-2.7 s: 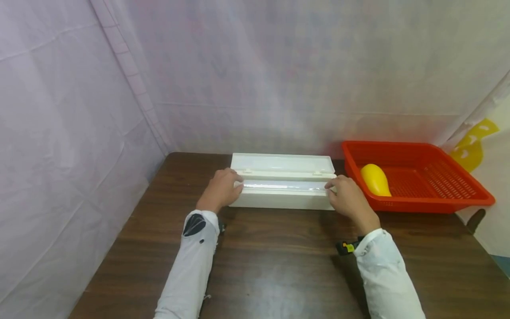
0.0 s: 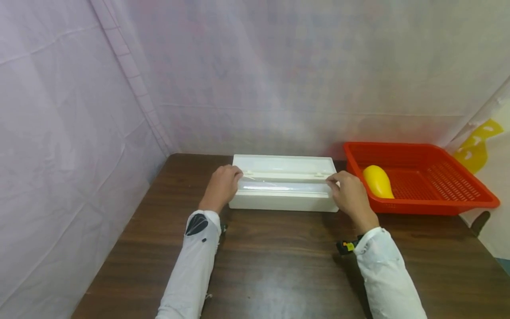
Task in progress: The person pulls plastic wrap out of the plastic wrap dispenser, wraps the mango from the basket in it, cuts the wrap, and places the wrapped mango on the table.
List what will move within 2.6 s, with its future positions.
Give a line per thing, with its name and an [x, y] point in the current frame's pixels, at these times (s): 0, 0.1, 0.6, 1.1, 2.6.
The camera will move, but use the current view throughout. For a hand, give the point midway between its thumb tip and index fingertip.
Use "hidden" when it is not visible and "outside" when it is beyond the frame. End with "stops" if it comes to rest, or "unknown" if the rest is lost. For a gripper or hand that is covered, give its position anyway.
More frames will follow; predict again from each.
clear plastic wrap sheet: [284, 183] [285, 182] [284, 181] [284, 179] [285, 172]
left hand: [240, 174] [240, 173] [238, 171] [236, 168] [235, 155]
right hand: [325, 183] [325, 182] [326, 179] [328, 176] [334, 162]

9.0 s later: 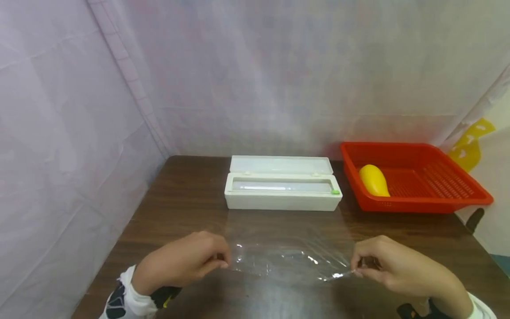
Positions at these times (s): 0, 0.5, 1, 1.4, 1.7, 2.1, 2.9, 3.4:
left hand: [225, 266] [226, 281] [226, 284] [227, 287] [228, 285] [226, 283] [230, 280] [234, 247]
right hand: [351, 273] [340, 285] [337, 290] [333, 287] [336, 286] [336, 286] [336, 275] [360, 196]

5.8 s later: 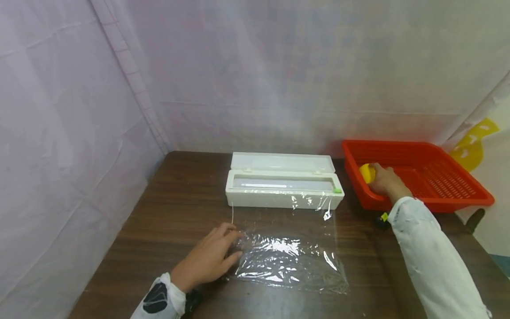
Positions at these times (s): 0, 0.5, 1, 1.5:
yellow mango: [368, 174] [370, 171] [373, 165] [378, 156]
right hand: [364, 177] [366, 173] [367, 166] [371, 157]

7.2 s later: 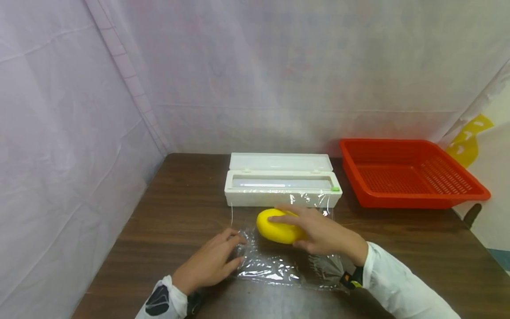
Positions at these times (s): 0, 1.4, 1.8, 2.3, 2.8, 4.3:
left hand: [245, 250] [245, 250] [247, 241] [262, 232] [271, 232] [271, 231]
right hand: [280, 232] [280, 234] [280, 232] [279, 231] [283, 231] [336, 276]

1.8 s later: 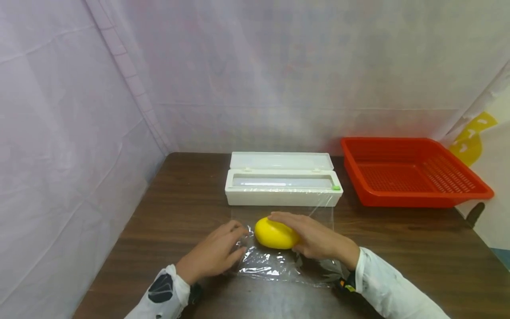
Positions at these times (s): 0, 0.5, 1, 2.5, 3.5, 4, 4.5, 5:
clear plastic wrap sheet: [284, 254] [284, 254] [284, 254] [285, 247] [282, 245] [280, 243] [276, 239] [275, 239]
left hand: [247, 240] [262, 231] [271, 231] stops
right hand: [280, 231] [279, 230] [283, 230] [336, 275] [322, 243] [304, 220] [288, 214] [285, 216]

